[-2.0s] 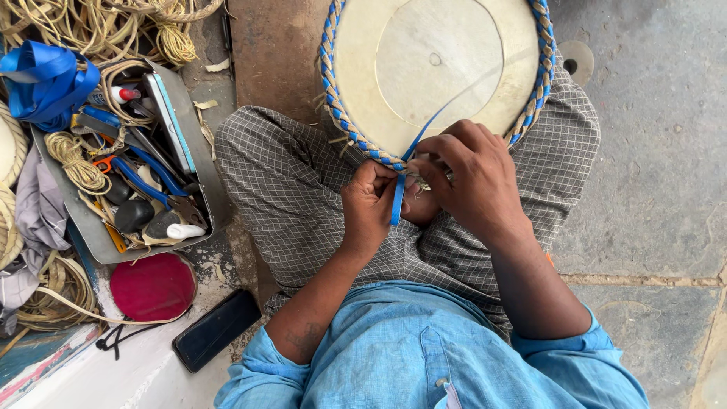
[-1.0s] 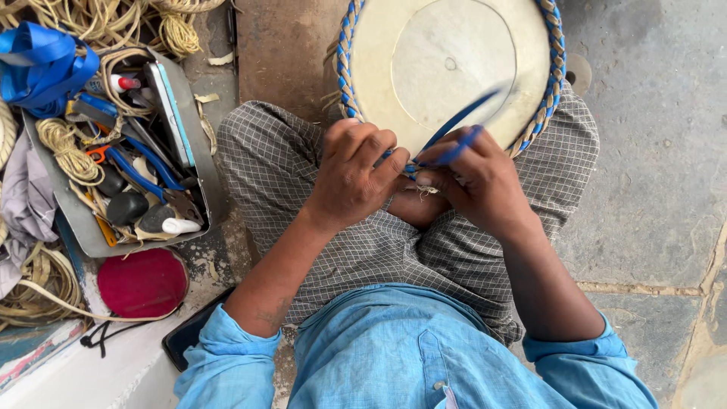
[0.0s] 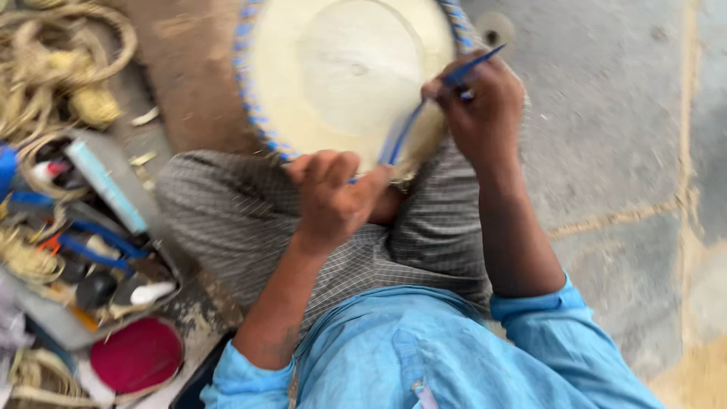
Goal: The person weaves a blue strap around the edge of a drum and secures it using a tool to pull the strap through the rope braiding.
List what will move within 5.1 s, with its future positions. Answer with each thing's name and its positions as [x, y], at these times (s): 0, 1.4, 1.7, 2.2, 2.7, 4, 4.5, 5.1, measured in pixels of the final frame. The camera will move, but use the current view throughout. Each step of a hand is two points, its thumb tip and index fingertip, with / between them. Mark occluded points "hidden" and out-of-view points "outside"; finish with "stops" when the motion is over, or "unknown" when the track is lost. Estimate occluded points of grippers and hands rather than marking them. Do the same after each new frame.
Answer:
drum with braided rim: [357, 74] [357, 76] [360, 87] [358, 81] [361, 83] [339, 75] [328, 67] [338, 63]
blue strap: [418, 111] [389, 109] [383, 117] stops
wooden-handled awl: hidden [577, 186] [580, 181] [588, 166] [581, 130] [553, 228] [475, 215] [467, 239]
left hand: [381, 178]/[385, 172] [391, 187]/[394, 161] [387, 202]/[384, 176] [386, 190]/[379, 180] [379, 186]/[382, 179] [396, 173]/[384, 165] [397, 162]/[384, 151] [392, 171]/[377, 157]
right hand: [441, 80]/[455, 83] [574, 184]/[563, 183] [516, 186]/[510, 165] [469, 196]/[423, 167] [478, 185]/[433, 170] [448, 195]/[419, 171] [423, 174]/[410, 158] [473, 284]/[468, 232]

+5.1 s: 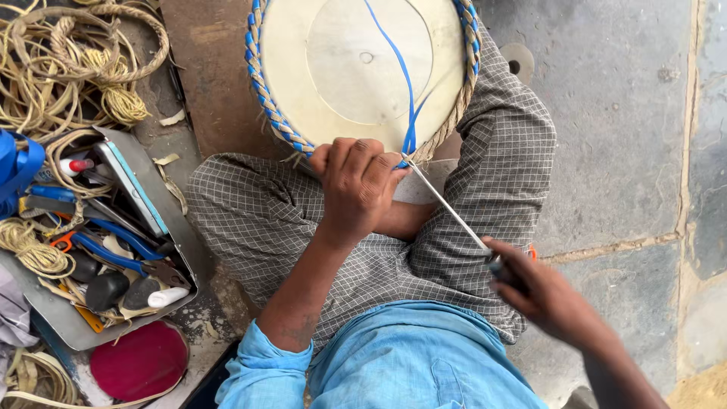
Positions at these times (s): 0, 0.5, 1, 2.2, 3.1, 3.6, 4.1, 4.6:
drum with braided rim: [363, 64] [362, 67] [361, 63] [360, 64] [360, 73] [361, 76] [355, 79] [365, 90]
blue strap: [411, 114] [411, 114] [410, 109] [390, 119] [385, 119] [388, 123] [386, 138] [394, 155]
wooden-handled awl: [483, 248] [447, 257] [435, 255] [443, 253] [434, 256] [436, 257] [567, 286] hidden
left hand: [411, 175]/[397, 159] [402, 178]/[394, 169] [410, 131]/[394, 110] [382, 142]/[364, 154] [375, 142]/[361, 154] [385, 148]/[370, 159] [390, 166]/[374, 170] [400, 175]/[382, 182]
right hand: [488, 294]/[484, 241] [446, 293]/[440, 251] [446, 284]/[415, 261] [435, 255]/[436, 191] [429, 273]/[409, 244] [432, 274]/[408, 250] [547, 270]/[535, 250] [536, 194]/[534, 190]

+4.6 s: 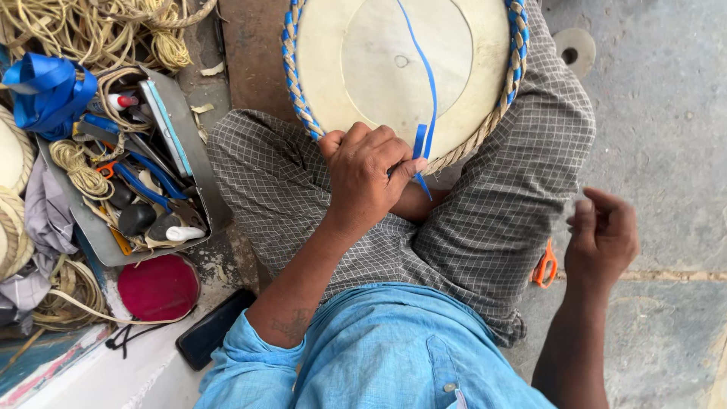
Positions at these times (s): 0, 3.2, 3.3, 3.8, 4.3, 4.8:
drum with braided rim: [403, 66] [432, 63] [422, 64] [407, 68] [421, 81] [431, 84]
blue strap: [423, 139] [419, 180] stops
wooden-handled awl: hidden hidden hidden [540, 163] [632, 157] [603, 93]
left hand: [427, 161]/[406, 165] [398, 46]/[409, 20] [387, 125]/[401, 110] [412, 181]/[404, 161] [404, 177]/[405, 182] [407, 179]/[403, 183]
right hand: [576, 204]/[574, 200] [579, 198]/[562, 187] [595, 189]/[578, 193] [549, 181]/[531, 148] [522, 203]/[467, 177] [503, 181]/[456, 175]

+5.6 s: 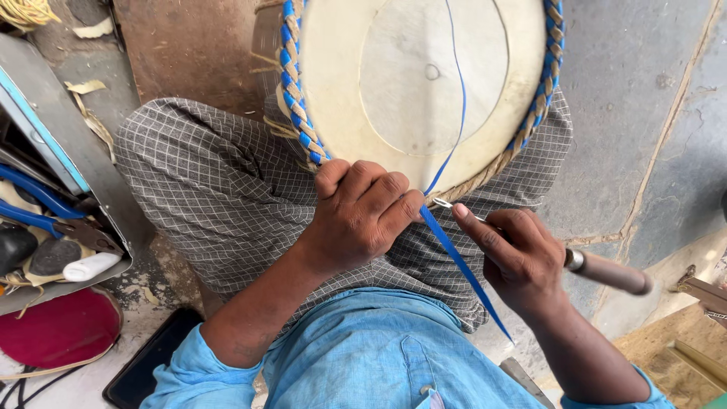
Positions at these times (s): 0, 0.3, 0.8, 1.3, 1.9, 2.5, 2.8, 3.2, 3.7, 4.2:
drum with braided rim: [423, 80] [403, 68] [408, 62] [419, 64] [446, 75] [436, 76] [425, 71] [417, 69] [415, 72] [416, 84]
blue strap: [432, 222] [432, 222] [432, 222] [437, 192] [474, 197] [450, 207] [431, 196] [431, 196] [417, 205] [399, 212]
wooden-handled awl: [570, 259] [540, 294] [458, 268] [431, 264] [456, 284] [456, 284] [456, 284] [458, 286] [517, 238] hidden
left hand: [426, 211]/[418, 199] [429, 203]/[424, 187] [423, 203]/[419, 187] [454, 143]/[442, 111] [464, 178]/[466, 173] [457, 189]/[425, 204] [423, 167]/[400, 172] [432, 190]/[414, 188] [433, 185]/[409, 175] [423, 200]/[396, 196]
right hand: [483, 230]/[456, 205] [461, 229]/[447, 199] [440, 283]/[439, 273] [419, 277]/[406, 266] [465, 231]/[453, 222] [469, 208]/[474, 174] [457, 245]/[449, 220] [446, 275]/[416, 247] [509, 223]/[515, 208] [415, 224]/[406, 220]

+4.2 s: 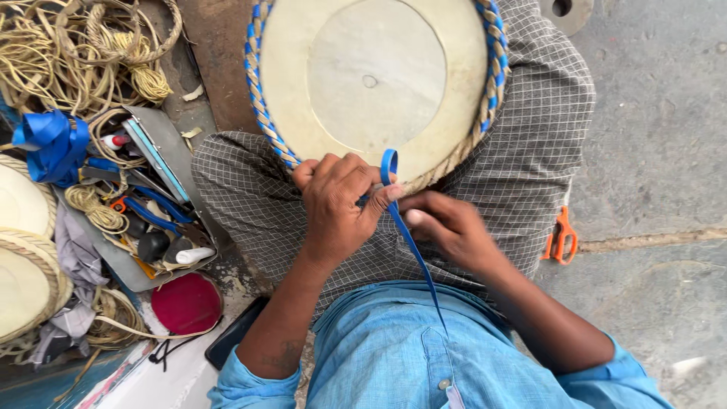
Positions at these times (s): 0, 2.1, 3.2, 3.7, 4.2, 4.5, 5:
drum with braided rim: [375, 84] [403, 104] hidden hidden [384, 69] [389, 70] [396, 108]
blue strap: [393, 204] [418, 250] hidden hidden hidden outside [453, 221]
wooden-handled awl: hidden hidden [566, 200] [481, 159] [477, 132] [439, 165] [436, 235]
left hand: [402, 188]/[379, 187] [326, 24]/[308, 4] unknown
right hand: [422, 218]/[416, 217] [455, 251]/[444, 259] [563, 232]/[580, 187] [492, 196]/[499, 149] [480, 167]/[489, 122] [423, 204]/[445, 147] [480, 228]/[457, 218]

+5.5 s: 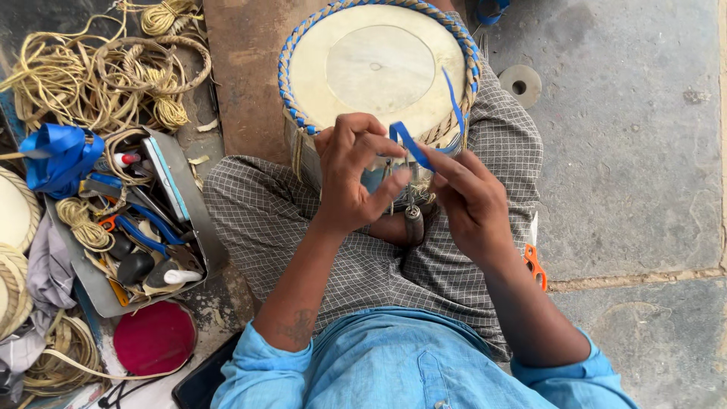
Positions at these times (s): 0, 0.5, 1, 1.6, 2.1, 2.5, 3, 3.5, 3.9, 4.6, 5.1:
drum with braided rim: [379, 91] [380, 96] [383, 96] [393, 105] [384, 91] [393, 99] [387, 90] [393, 87] [380, 83] [387, 81] [375, 78]
blue strap: [413, 145] [387, 132] [411, 154] [380, 102] [353, 63] [380, 101] [409, 137] [405, 122] [390, 99] stops
wooden-handled awl: [412, 209] [412, 209] [412, 209] [422, 216] [563, 219] hidden hidden hidden hidden [562, 209] [473, 178]
left hand: [410, 173]/[397, 153] [398, 152]/[392, 146] [419, 172]/[406, 156] [404, 121]/[389, 112] [354, 60]/[335, 54] [394, 105]/[368, 104] [403, 111]/[396, 86] [390, 95]/[399, 90] [380, 77]/[362, 62] [393, 63]/[379, 50] [414, 89]/[375, 52]
right hand: [441, 188]/[423, 159] [445, 202]/[451, 171] [438, 220]/[429, 207] [416, 244]/[412, 217] [529, 251]/[542, 238] [540, 173]/[539, 161] [411, 183]/[422, 180] [403, 159]/[401, 159] [541, 185]/[527, 190] [555, 235]/[562, 203] [487, 223]/[502, 184]

